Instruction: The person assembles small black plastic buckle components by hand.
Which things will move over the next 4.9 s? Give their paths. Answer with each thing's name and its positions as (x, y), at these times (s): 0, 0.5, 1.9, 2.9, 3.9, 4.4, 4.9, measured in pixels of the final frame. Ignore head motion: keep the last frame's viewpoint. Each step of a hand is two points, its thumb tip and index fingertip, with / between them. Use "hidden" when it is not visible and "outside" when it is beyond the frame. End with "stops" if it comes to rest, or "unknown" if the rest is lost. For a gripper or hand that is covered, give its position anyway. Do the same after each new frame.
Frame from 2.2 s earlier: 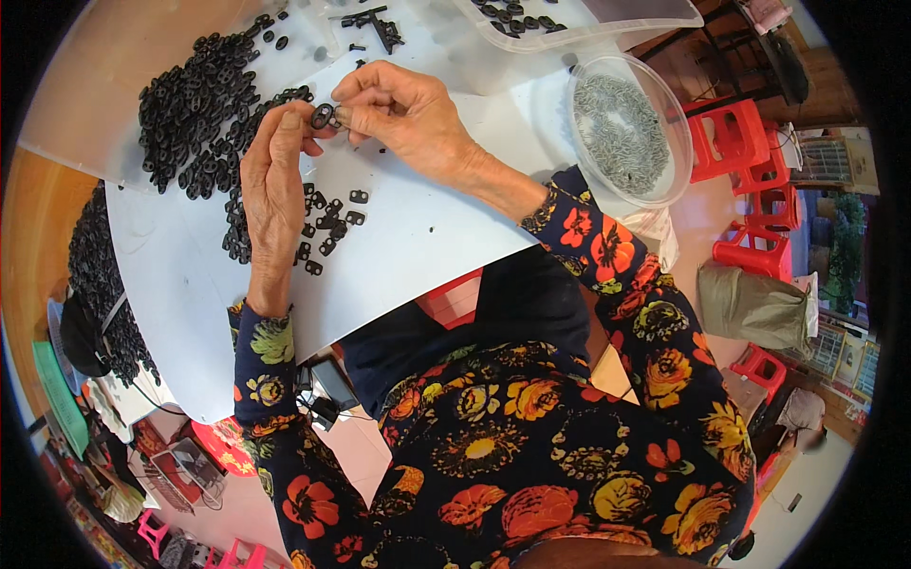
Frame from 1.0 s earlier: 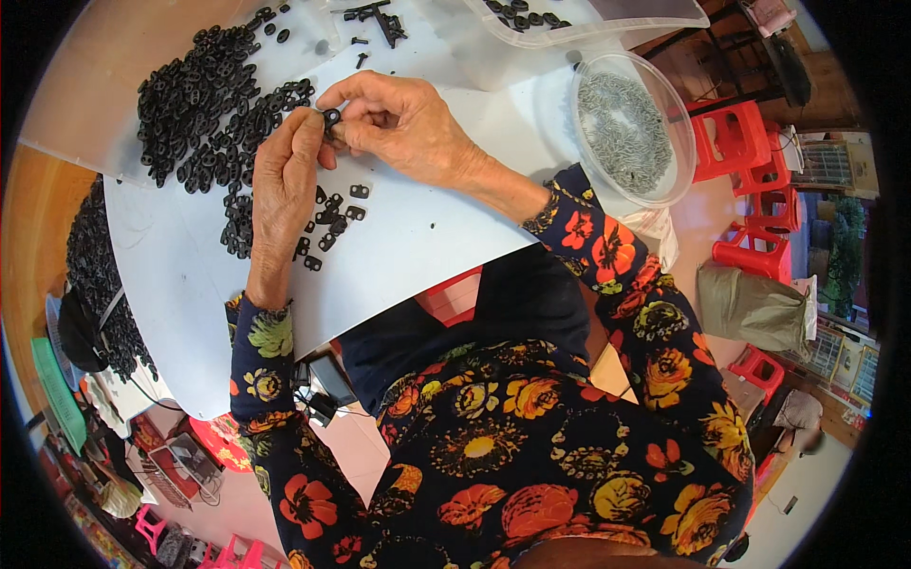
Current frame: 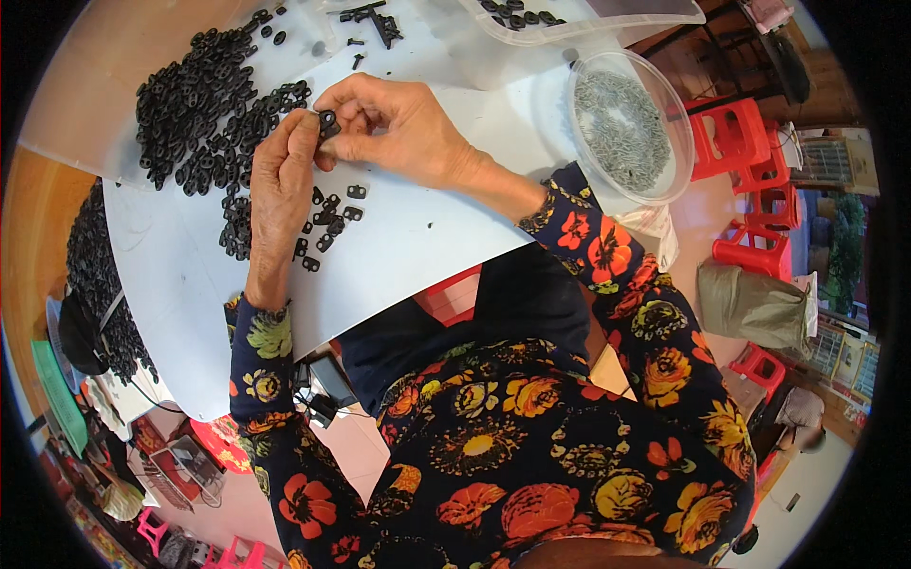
black oval buckle shell: hidden hidden hidden hidden (310, 127) (315, 152) (315, 152)
left hand: (312, 117)/(330, 138) (323, 122)/(336, 143) (250, 118)/(283, 133) (250, 116)/(287, 133) (204, 116)/(237, 120) (212, 115)/(246, 121) (240, 105)/(280, 120)
right hand: (332, 146)/(327, 112) (340, 154)/(338, 123) outside (391, 97)/(384, 91) (319, 97)/(311, 96) (338, 112)/(331, 106) (346, 126)/(342, 123)

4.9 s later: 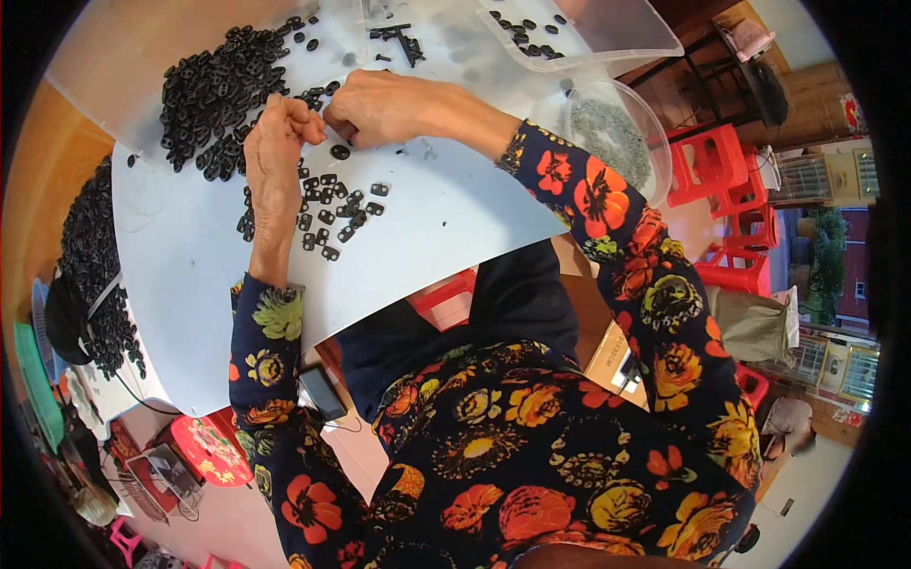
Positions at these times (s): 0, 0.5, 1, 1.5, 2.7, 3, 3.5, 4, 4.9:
small black buckle insert: hidden (332, 97) (330, 105) (321, 112) (353, 134) (356, 135) (360, 125) (353, 126) (362, 100)
left hand: (272, 99)/(305, 121) (307, 106)/(321, 113) (321, 107)/(328, 102) (309, 114)/(320, 108) (345, 133)/(355, 138) (350, 137)/(358, 136) (355, 129)/(363, 127) (359, 131)/(363, 124) (328, 128)/(331, 116)
right hand: (363, 134)/(359, 133) (348, 98)/(340, 96) (341, 101)/(341, 106) (400, 135)/(407, 133) (367, 122)/(353, 106) (367, 127)/(356, 110) (371, 112)/(359, 110) (363, 112)/(372, 123) (368, 97)/(361, 99)

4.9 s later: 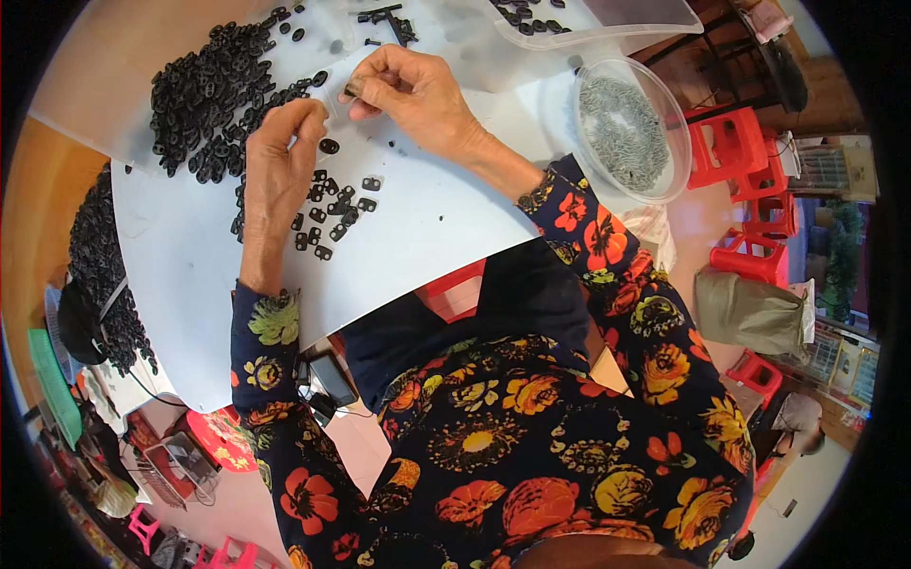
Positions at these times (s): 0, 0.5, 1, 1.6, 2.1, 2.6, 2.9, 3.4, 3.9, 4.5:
black oval buckle shell: (329, 145) (330, 138) (334, 114) (326, 118) (330, 121) (333, 120) (335, 106) (331, 106) (340, 115) (337, 108)
small black buckle insert: (350, 90) (350, 100) (345, 108) (344, 122) (345, 131) (339, 130) (341, 118) hidden hidden hidden
left hand: (319, 119)/(322, 106) (329, 145)/(325, 135) (341, 126)/(341, 110) (314, 110)/(327, 97) (320, 110)/(326, 93) (327, 111)/(327, 87) (316, 105)/(337, 124) (313, 107)/(335, 135) (323, 111)/(347, 119) (324, 110)/(341, 127)
right hand: (355, 86)/(350, 88) (353, 94)/(349, 96) (350, 99)/(339, 96) (354, 113)/(344, 107) (355, 122)/(358, 113) (348, 122)/(352, 112) (351, 108)/(354, 99) (344, 121)/(339, 100) (343, 141)/(332, 101) (352, 122)/(335, 94)

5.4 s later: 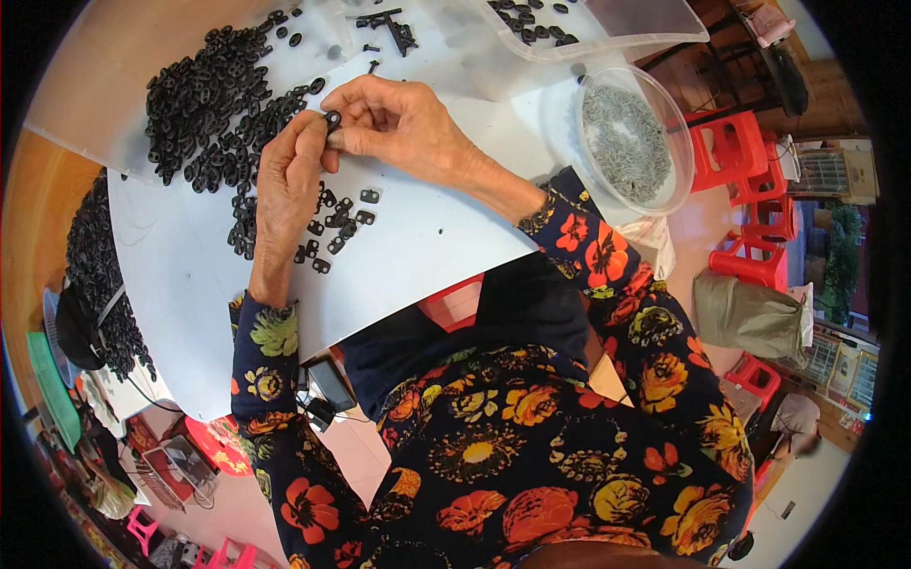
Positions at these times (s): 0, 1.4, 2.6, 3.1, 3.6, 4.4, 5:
black oval buckle shell: (332, 121) (323, 112) (322, 116) (332, 122) (332, 124) (345, 135) (352, 130)
left hand: (318, 122)/(335, 141) (311, 118)/(326, 131) (307, 119)/(328, 132) (314, 123)/(335, 142) (316, 125)/(335, 147) (329, 131)/(337, 159) (333, 126)/(348, 156)
right hand: (343, 138)/(336, 113) (345, 128)/(335, 105) (345, 132)/(338, 104) (347, 132)/(336, 105) (343, 144)/(334, 116) (344, 161)/(348, 128) (349, 153)/(352, 127)

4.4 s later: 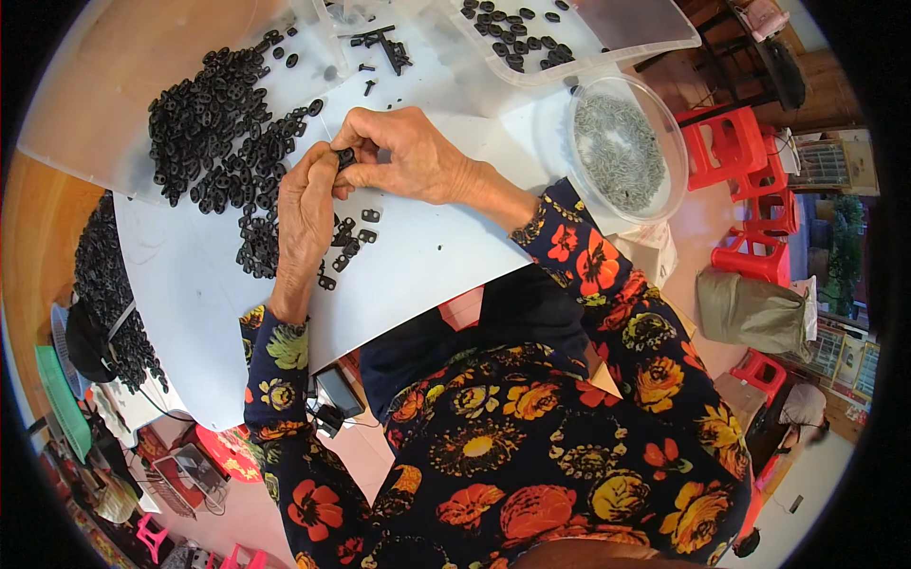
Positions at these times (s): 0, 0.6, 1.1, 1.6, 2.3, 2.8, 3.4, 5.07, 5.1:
black oval buckle shell: (315, 107) (315, 107) (315, 107) (315, 107) (315, 107) (325, 111) (344, 135) hidden hidden
left hand: (329, 153)/(338, 179) (333, 148)/(349, 176) (282, 143)/(311, 172) (293, 140)/(318, 167) (315, 142)/(332, 164) (316, 122)/(323, 103) (339, 145)/(339, 128) (344, 139)/(351, 134) (346, 140)/(354, 135)
right hand: (345, 182)/(348, 151) (349, 175)/(351, 150) outside (391, 122)/(383, 117) (383, 126)/(390, 125) (374, 127)/(370, 117) (376, 121)/(369, 117) (369, 122)/(360, 115) (369, 122)/(360, 115)

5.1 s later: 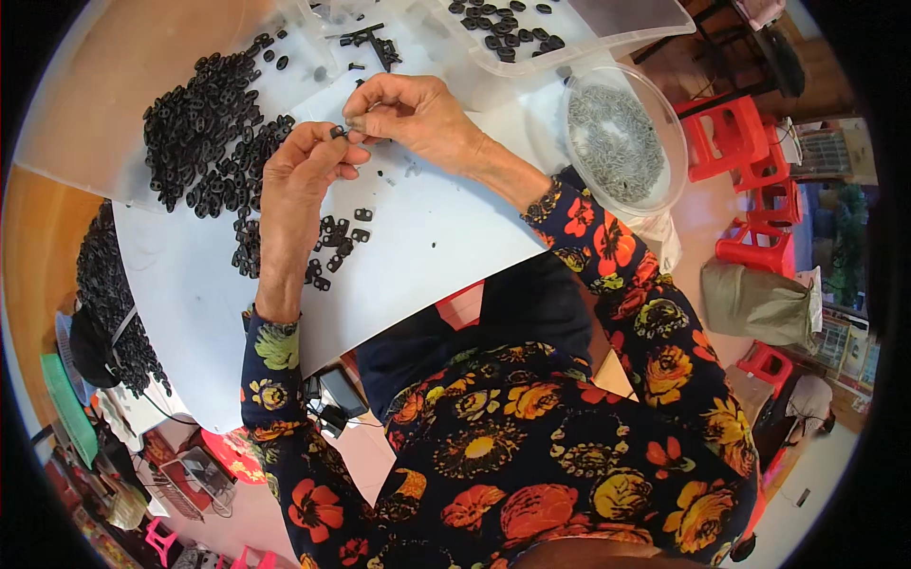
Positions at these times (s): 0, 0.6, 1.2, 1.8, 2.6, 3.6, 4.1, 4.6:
black oval buckle shell: hidden hidden hidden hidden hidden (334, 144) (337, 138) (328, 127)
small black buckle insert: (337, 132) (341, 136) (348, 142) (352, 142) (347, 135) (359, 92) (358, 108) (345, 127)
left hand: (337, 140)/(345, 134) (334, 142)/(347, 140) (344, 148)/(361, 155) (344, 148)/(360, 150) (341, 144)/(360, 146) (324, 143)/(328, 123) (336, 146)/(331, 139) (313, 130)/(331, 122)
right hand: (359, 121)/(350, 114) (357, 125)/(349, 115) (360, 128)/(349, 110) (356, 128)/(348, 117) (350, 113)/(353, 119) (369, 103)/(378, 101) (368, 111)/(366, 103) (352, 129)/(342, 109)

